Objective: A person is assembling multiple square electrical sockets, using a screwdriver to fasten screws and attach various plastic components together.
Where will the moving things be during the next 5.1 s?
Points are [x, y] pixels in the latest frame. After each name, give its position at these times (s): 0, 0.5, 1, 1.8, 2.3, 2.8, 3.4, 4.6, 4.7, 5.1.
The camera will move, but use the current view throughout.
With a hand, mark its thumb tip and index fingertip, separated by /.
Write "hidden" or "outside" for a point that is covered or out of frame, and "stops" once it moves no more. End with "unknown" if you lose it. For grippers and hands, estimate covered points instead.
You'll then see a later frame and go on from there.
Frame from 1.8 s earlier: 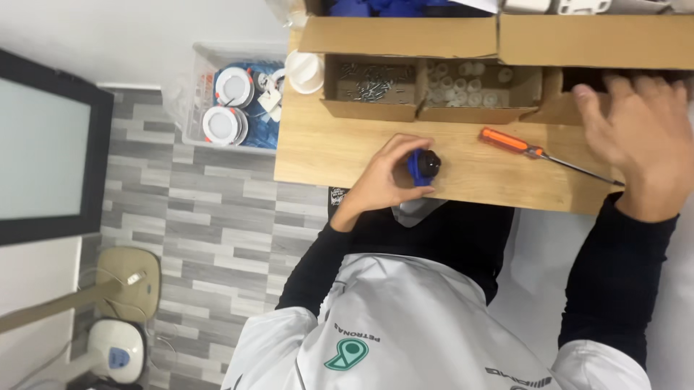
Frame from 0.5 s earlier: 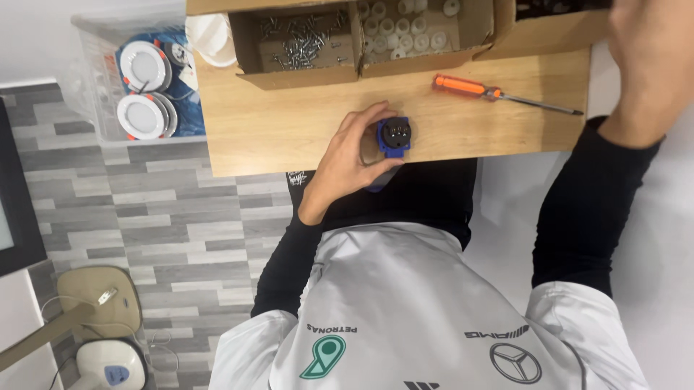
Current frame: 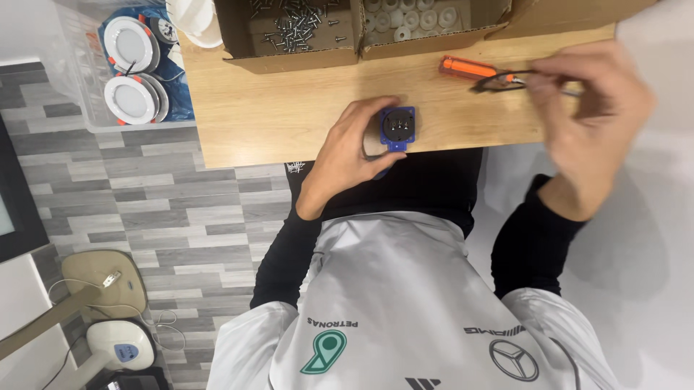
black square gasket: [505, 81] [430, 114] [414, 129] [404, 121] [404, 119] [403, 119] [402, 118] [404, 122] stops
left hand: [407, 157]/[397, 100] [382, 126]/[395, 118] [397, 143]/[397, 137] [392, 124]/[395, 131] [391, 123]/[397, 125] [392, 127]/[397, 125] [391, 129]/[396, 125] [386, 132]/[392, 141] [385, 131]/[389, 141] [408, 151]/[398, 112]
right hand: [533, 72]/[538, 68] [439, 102]/[438, 92] [412, 112]/[415, 99] [419, 126]/[419, 123] [418, 124]/[416, 123] [420, 123]/[419, 124] [418, 122]/[416, 123] [418, 131]/[416, 132] stops

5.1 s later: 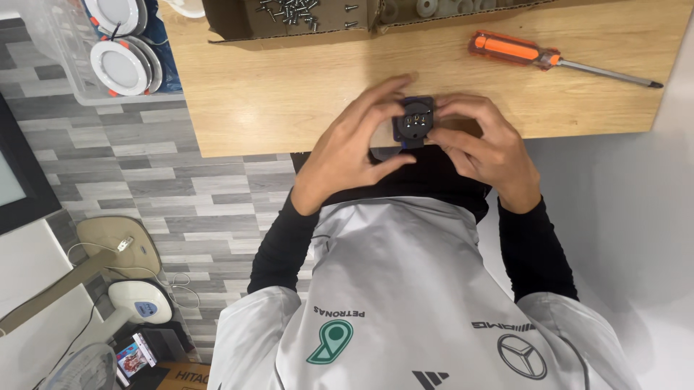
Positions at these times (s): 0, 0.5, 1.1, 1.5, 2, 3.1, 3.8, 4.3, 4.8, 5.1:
blue socket cover with black core: [414, 121] [412, 123] [413, 124] [413, 123] [412, 130] [413, 124] [405, 100] [392, 103] [387, 98] [384, 96]
black square gasket: [414, 124] [412, 125] [413, 126] [413, 125] [411, 132] [412, 119] [403, 100] [392, 103] [388, 98] [386, 96]
left hand: [419, 155]/[409, 113] [414, 149]/[411, 99] [415, 148]/[409, 97] [418, 148]/[410, 97] [412, 151]/[409, 102] [393, 117]/[394, 104] [404, 124]/[396, 77] [394, 125]/[382, 81] [394, 125]/[379, 79] [392, 124]/[373, 73]
right hand: [428, 131]/[430, 134] [428, 132]/[426, 138] [427, 134]/[425, 139] [427, 133]/[424, 138] [445, 114]/[437, 106] [435, 126]/[432, 101] [453, 108]/[447, 67] unknown

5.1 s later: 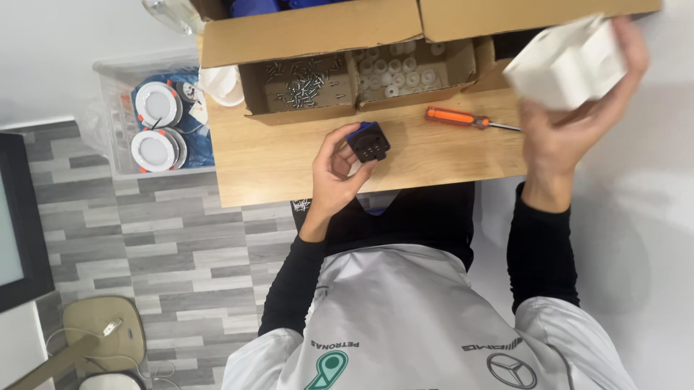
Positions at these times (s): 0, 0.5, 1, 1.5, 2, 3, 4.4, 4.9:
blue socket cover with black core: [368, 142] [357, 154] [349, 153] [359, 150] [396, 157] stops
black square gasket: [369, 143] [357, 156] [350, 155] [361, 150] hidden hidden hidden hidden
white square socket housing: [566, 63] [420, 151] [398, 155] [397, 157] [410, 154] [408, 164] [387, 144] [397, 171]
left hand: [375, 164]/[358, 127] [375, 180]/[349, 130] [363, 172]/[339, 128] [365, 175]/[345, 130] [419, 168]/[392, 133] [411, 162]/[412, 140] [395, 161]/[409, 144] [388, 166]/[403, 138]
right hand: [526, 95]/[615, 28] [402, 173]/[441, 133] [388, 172]/[415, 147] [387, 175]/[412, 148] [392, 173]/[408, 147] [398, 165]/[413, 149] [395, 67]/[413, 90] [393, 65]/[405, 77]

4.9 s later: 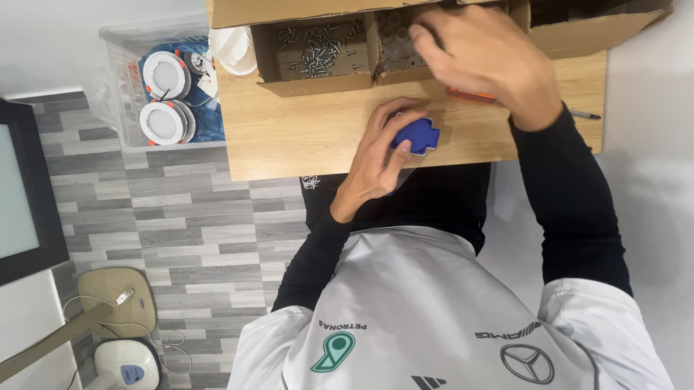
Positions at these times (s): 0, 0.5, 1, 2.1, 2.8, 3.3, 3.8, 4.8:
blue socket cover with black core: [415, 134] [414, 133] [416, 131] [413, 135] [408, 139] [419, 160] [406, 149] [407, 155]
white square socket housing: [415, 148] [409, 143] [412, 136] [411, 138] [408, 140] [425, 144] [400, 155] [411, 139]
small white plastic plug: hidden [517, 69] [480, 124] [440, 139] [434, 141] [450, 155] hidden hidden
left hand: [407, 142]/[424, 113] [402, 146]/[408, 116] [430, 159]/[414, 114] [429, 153]/[408, 116] [428, 161]/[400, 121] [442, 179]/[410, 146] [426, 178]/[400, 124] [425, 172]/[404, 142]
right hand: [417, 30]/[428, 45] [495, 82]/[522, 63] [474, 129]/[478, 115] [438, 145]/[442, 132] [432, 146]/[436, 137] [446, 174]/[448, 147] [419, 175]/[432, 152] [437, 164]/[436, 145]

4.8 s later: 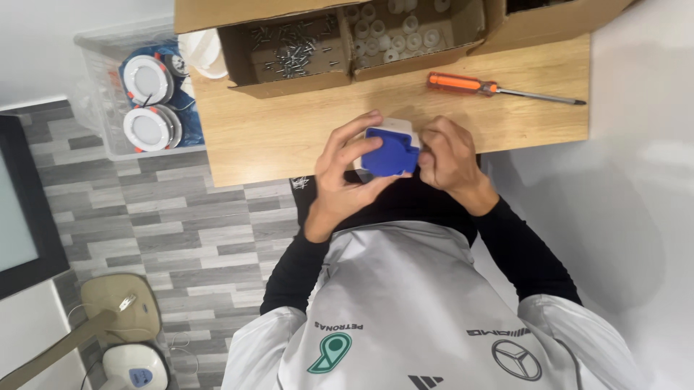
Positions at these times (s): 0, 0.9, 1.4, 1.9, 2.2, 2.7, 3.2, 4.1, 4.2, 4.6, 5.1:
blue socket cover with black core: [388, 153] [388, 131] [386, 130] [390, 132] stops
orange-handled screwdriver: [490, 88] [492, 87] [546, 106] [379, 48] [354, 39] [359, 38] [359, 40] [455, 70] [465, 80] [474, 110] [499, 105]
small metal screw: hidden hidden hidden hidden hidden hidden hidden [297, 69] [303, 75] [313, 101] [317, 117]
left hand: [408, 169]/[384, 141] [409, 145]/[381, 112] [408, 149]/[379, 114] [409, 146]/[386, 115] [409, 144]/[385, 114] [411, 145]/[388, 114] [413, 147]/[388, 114] [296, 106]/[274, 96] [310, 100]/[281, 85] [319, 96]/[312, 91] [321, 119]/[311, 116]
right hand: [423, 159]/[422, 140] [456, 99]/[464, 72] [552, 107]/[580, 86] [397, 58]/[412, 24] [370, 48]/[385, 10] [377, 46]/[395, 9] [374, 49]/[391, 9] [501, 79]/[589, 46] [515, 93]/[612, 62] [526, 122]/[622, 101] [568, 118]/[658, 68]

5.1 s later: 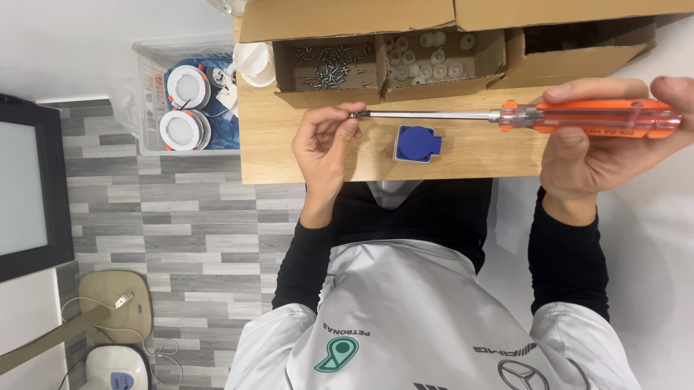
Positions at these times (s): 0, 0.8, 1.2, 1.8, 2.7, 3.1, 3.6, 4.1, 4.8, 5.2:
orange-handled screwdriver: [516, 116] [528, 96] [548, 115] [505, 127] [491, 136] [486, 138] [483, 140] [481, 138] [479, 144] [474, 143]
small metal screw: [355, 115] [368, 130] [423, 154] [431, 151] [432, 150] [435, 145] [437, 147] stops
left hand: [354, 121]/[345, 118] [371, 134]/[366, 135] [426, 179]/[422, 135] [414, 169]/[430, 146] [416, 171]/[431, 144] stops
right hand: [576, 127]/[652, 89] [582, 88]/[610, 50] [612, 94]/[582, 70] [523, 120]/[594, 45] [448, 137]/[561, 125] [515, 148]/[526, 84] [447, 167]/[528, 104] [484, 157]/[521, 90] [491, 168]/[494, 119] [444, 157]/[505, 100]

